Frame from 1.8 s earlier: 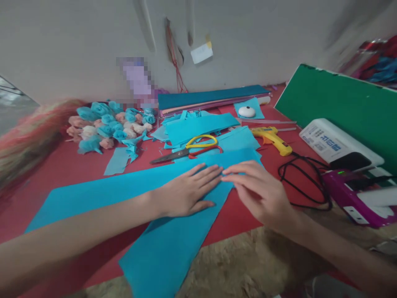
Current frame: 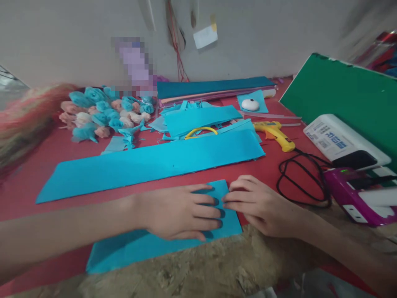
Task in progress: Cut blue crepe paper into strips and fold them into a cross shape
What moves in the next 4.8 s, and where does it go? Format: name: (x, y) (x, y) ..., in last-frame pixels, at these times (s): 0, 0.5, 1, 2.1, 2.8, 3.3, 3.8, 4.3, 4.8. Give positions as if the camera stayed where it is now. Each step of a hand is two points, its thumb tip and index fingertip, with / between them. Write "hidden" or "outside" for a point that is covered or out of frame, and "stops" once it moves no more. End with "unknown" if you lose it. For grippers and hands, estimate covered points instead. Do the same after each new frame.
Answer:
short blue crepe paper sheet: (164, 238) (168, 243) (169, 245) (167, 246) stops
left hand: (207, 241)/(220, 231) (217, 239)/(225, 199) (217, 236)/(235, 219) (217, 235)/(234, 208) (217, 233)/(235, 217) (217, 235)/(234, 203) (219, 235)/(228, 199) (215, 232)/(228, 190) (209, 215)/(224, 185)
right hand: (241, 208)/(223, 212) (255, 216)/(232, 212) (251, 201)/(231, 194) (234, 187)/(235, 186) (226, 193)/(242, 191) (230, 199)/(244, 194) (229, 215)/(246, 199) (232, 197)/(246, 215) (223, 210)/(256, 224)

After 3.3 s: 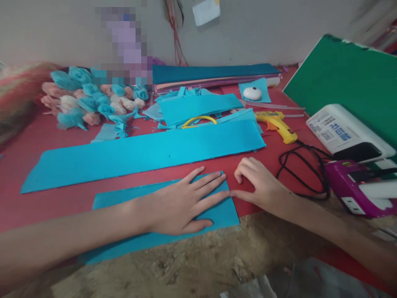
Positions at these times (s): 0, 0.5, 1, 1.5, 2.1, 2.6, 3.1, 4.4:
short blue crepe paper sheet: (161, 237) (161, 237) (160, 239) (159, 239) (158, 238) (169, 214) (170, 170) (151, 171)
left hand: (214, 226)/(231, 194) (215, 227)/(226, 191) (212, 224)/(226, 181) (206, 206)/(222, 175) (204, 204)/(221, 176) (196, 188)/(200, 154) (82, 147)/(108, 154) (195, 224)/(205, 182)
right hand: (228, 191)/(243, 186) (227, 207)/(244, 191) (230, 188)/(244, 206) (221, 202)/(254, 216) (223, 186)/(239, 212) (218, 195)/(251, 204) unknown

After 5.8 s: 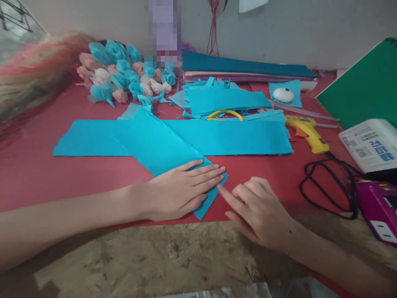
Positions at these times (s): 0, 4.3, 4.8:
short blue crepe paper sheet: (171, 153) (178, 100) (187, 62)
left hand: (208, 198)/(224, 179) (170, 106)/(164, 129) (164, 106)/(160, 122)

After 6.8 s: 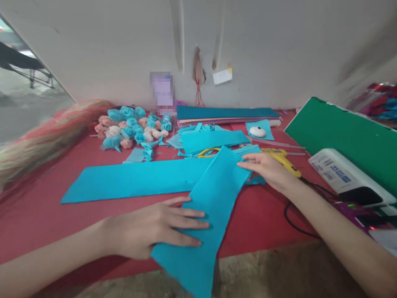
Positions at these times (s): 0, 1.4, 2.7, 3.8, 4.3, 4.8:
short blue crepe paper sheet: (210, 207) (211, 196) (209, 197) (212, 185) stops

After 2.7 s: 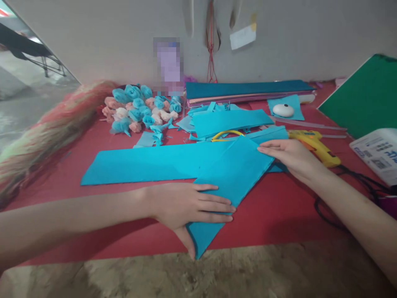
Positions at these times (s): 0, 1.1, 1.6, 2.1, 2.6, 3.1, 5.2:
short blue crepe paper sheet: (225, 184) (228, 171) (224, 171) (227, 171) (223, 171) (221, 175) (205, 201)
left hand: (203, 262)/(239, 224) (202, 239)/(219, 196) (177, 264)/(206, 217) (175, 271)/(205, 220) (178, 275)/(205, 223) (161, 249)/(186, 207) (209, 168)/(191, 178)
right hand: (256, 149)/(257, 148) (264, 142)/(266, 143) (264, 142)/(266, 142) (265, 142)/(266, 143) (220, 229)/(206, 223) (219, 231)/(204, 225) (250, 229)/(237, 236)

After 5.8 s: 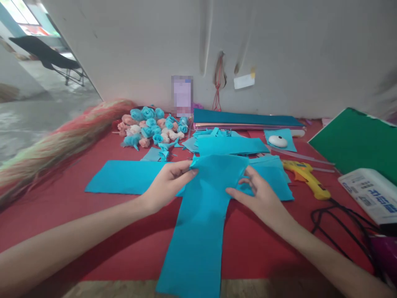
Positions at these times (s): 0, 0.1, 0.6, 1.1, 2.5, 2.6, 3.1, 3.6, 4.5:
short blue crepe paper sheet: (203, 214) (205, 213) (217, 195) (221, 210) (228, 175) (227, 175) (225, 186) (215, 192) (215, 181)
left hand: (199, 172)/(198, 181) (199, 171)/(196, 182) (207, 188)/(209, 198) unknown
right hand: (227, 189)/(231, 174) (223, 189)/(224, 183) (225, 189)/(248, 198) (237, 187)/(227, 193) (252, 166)/(251, 138) (254, 168)/(246, 143) (250, 176)/(239, 153) (240, 188)/(215, 173) (243, 190)/(240, 146)

